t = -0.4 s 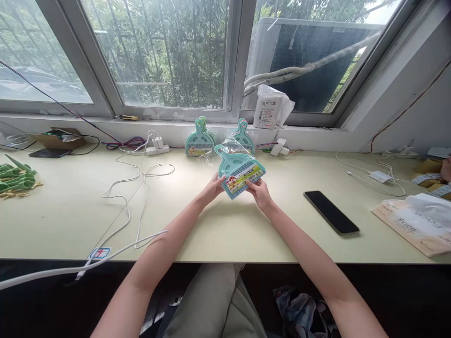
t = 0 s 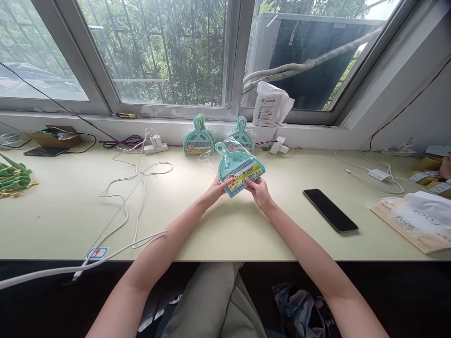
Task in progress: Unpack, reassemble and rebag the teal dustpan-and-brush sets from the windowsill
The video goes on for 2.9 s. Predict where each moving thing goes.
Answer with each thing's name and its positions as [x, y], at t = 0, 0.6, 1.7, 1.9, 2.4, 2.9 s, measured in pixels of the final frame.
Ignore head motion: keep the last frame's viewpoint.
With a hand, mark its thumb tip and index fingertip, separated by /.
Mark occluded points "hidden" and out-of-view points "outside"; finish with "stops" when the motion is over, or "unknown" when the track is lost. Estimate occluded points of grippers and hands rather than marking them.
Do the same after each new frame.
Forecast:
right hand: [245, 178]/[247, 175] [246, 178]/[247, 173] [256, 172]/[254, 172] [257, 171]/[257, 173] [245, 181]/[249, 172] [249, 177]/[253, 170]

